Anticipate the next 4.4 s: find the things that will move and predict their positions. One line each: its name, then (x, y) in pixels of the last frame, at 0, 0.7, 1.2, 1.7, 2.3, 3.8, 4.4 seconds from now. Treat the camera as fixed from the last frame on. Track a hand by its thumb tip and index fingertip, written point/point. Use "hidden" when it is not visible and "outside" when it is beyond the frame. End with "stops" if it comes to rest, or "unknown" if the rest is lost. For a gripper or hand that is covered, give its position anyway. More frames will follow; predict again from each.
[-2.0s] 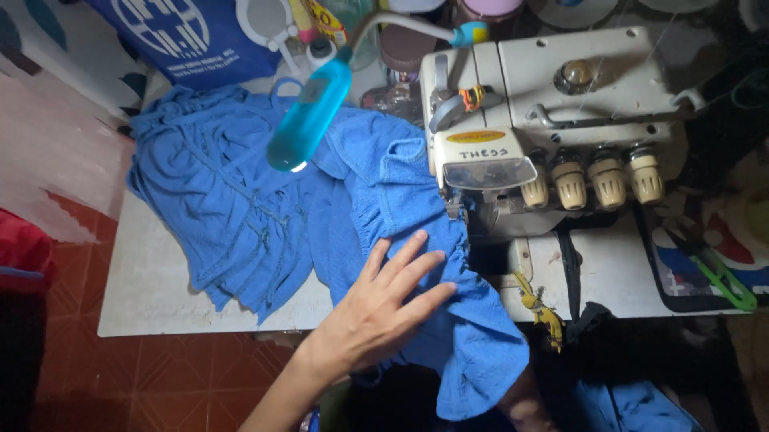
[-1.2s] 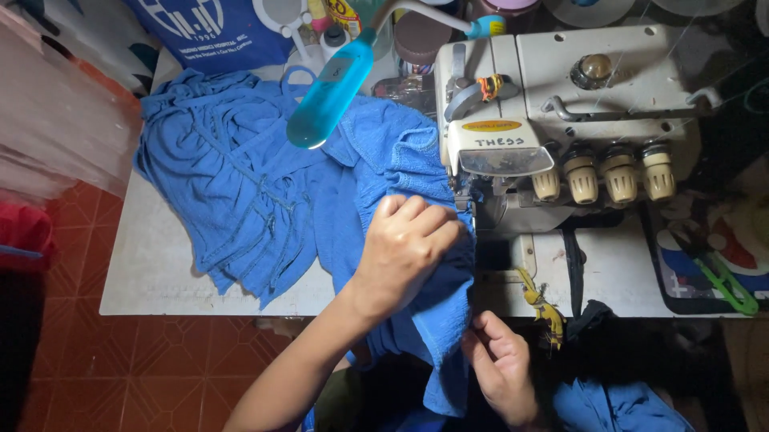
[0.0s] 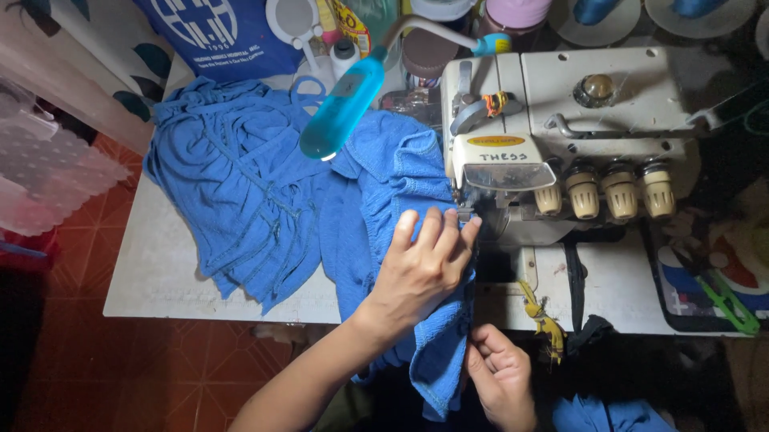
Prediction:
blue ruffled garment: (399, 240) (412, 242) (404, 238) (403, 231) (410, 230) (405, 220) (410, 223)
left hand: (463, 241)/(477, 220) (410, 232)/(419, 208) (461, 236)/(466, 245) (460, 243)/(470, 226) (411, 229)/(396, 197) (459, 237)/(467, 229) (453, 274)/(439, 221)
right hand: (463, 346)/(461, 349) (471, 330)/(460, 330) (467, 334)/(463, 333) (467, 319)/(462, 321) (469, 311)/(460, 301) (463, 307)/(459, 320) (451, 318)/(444, 306)

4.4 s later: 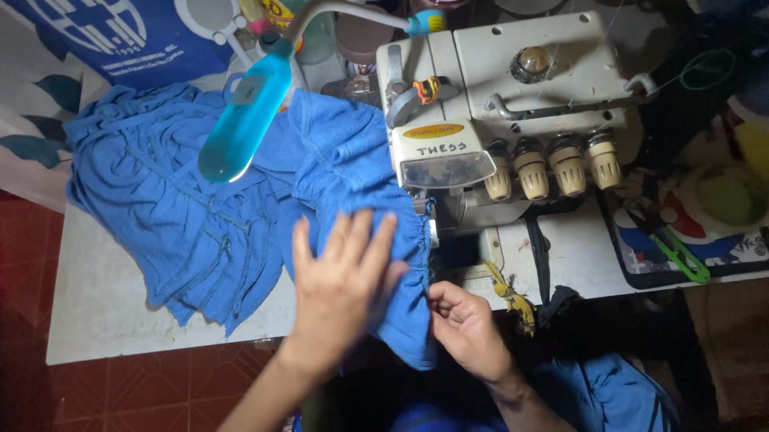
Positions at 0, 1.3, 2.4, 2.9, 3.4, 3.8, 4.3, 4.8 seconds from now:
blue ruffled garment: (364, 222) (361, 227) (365, 230) (362, 220) (359, 216) (357, 208) (358, 217) (327, 227)
green thread snips: (672, 244) (672, 244) (672, 244) (672, 244) (672, 244) (672, 244) (668, 240) (413, 261)
left hand: (412, 272)/(391, 218) (417, 249)/(424, 232) (359, 215)/(357, 203) (403, 245)/(411, 210) (420, 243)/(396, 221) (380, 208)/(380, 182) (372, 206)/(359, 180) (346, 238)/(345, 234)
right hand: (419, 313)/(412, 301) (440, 298)/(435, 309) (437, 311)/(431, 310) (441, 308)/(436, 310) (441, 291)/(434, 294) (453, 280)/(439, 270) (661, 243)/(673, 237) (432, 254)/(436, 236)

